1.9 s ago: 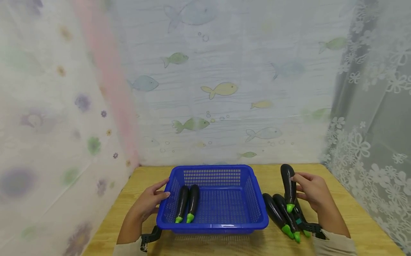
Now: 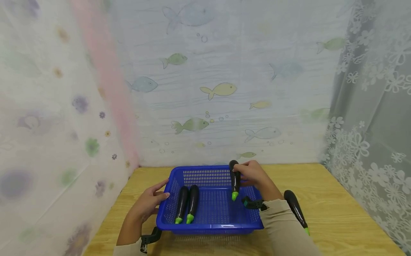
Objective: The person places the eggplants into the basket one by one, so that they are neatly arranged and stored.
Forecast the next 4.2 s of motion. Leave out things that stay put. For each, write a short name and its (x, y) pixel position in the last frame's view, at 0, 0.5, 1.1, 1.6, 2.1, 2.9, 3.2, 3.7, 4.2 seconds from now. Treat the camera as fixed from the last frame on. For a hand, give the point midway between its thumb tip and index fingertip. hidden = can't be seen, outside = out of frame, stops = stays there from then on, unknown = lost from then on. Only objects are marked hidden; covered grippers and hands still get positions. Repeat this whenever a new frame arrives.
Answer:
dark eggplant with green stem: (235, 179) (227, 186) (216, 193) (214, 200) (211, 202) (204, 203) stops
right hand: (232, 169) (224, 176) (216, 182) (213, 188) (211, 192) (205, 194) (204, 194) (206, 192) (208, 187)

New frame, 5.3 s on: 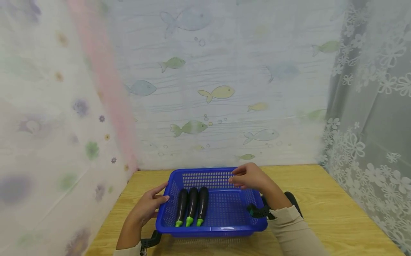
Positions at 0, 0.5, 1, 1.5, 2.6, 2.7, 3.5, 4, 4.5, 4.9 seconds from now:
right hand: (228, 176) (250, 175) (275, 180) (292, 186) (299, 198) (299, 198) (292, 200) (292, 200) (294, 197) (292, 193)

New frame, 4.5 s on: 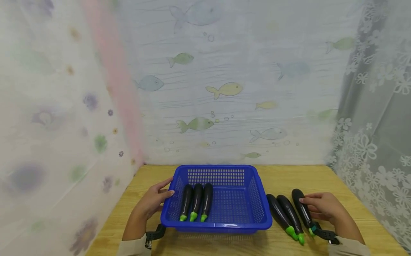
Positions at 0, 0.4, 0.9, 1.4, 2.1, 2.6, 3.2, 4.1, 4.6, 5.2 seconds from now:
dark eggplant with green stem: (303, 210) (300, 206) (295, 199) (287, 192) (271, 183) (257, 182) (241, 183) (229, 191) (225, 197) (221, 200)
right hand: (300, 197) (298, 193) (294, 186) (286, 178) (269, 169) (254, 170) (239, 170) (227, 181) (224, 186) (221, 189)

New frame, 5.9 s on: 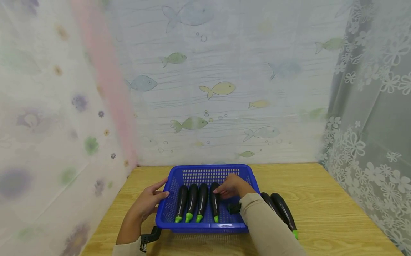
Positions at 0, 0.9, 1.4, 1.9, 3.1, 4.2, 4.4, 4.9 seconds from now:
right hand: (215, 191) (215, 192) (216, 189) (216, 183) (234, 170) (276, 179) (280, 182) (282, 193)

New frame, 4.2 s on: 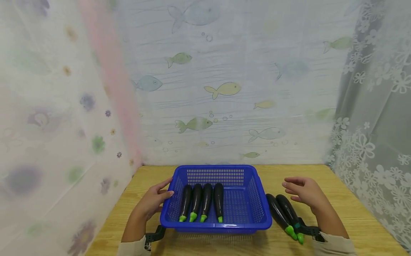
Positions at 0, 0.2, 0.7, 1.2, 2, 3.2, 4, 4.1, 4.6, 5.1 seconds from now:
dark eggplant with green stem: (290, 216) (290, 216) (290, 216) (290, 216) (290, 217) (290, 214) (290, 205) (290, 204) (285, 196) (279, 188)
right hand: (282, 181) (285, 183) (287, 195) (287, 199) (286, 202) (287, 199) (287, 191) (288, 189) (284, 181) (279, 174)

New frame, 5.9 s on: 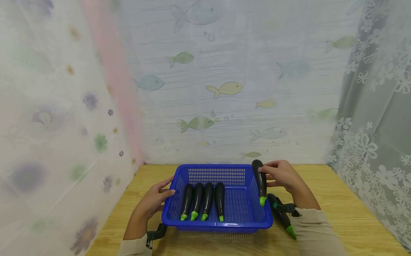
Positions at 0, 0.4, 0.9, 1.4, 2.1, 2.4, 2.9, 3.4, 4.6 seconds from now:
dark eggplant with green stem: (261, 181) (253, 182) (244, 184) (238, 187) (232, 193) (230, 194) (229, 198) stops
right hand: (259, 168) (251, 168) (241, 171) (235, 174) (230, 181) (230, 183) (229, 187) (230, 189) (232, 184)

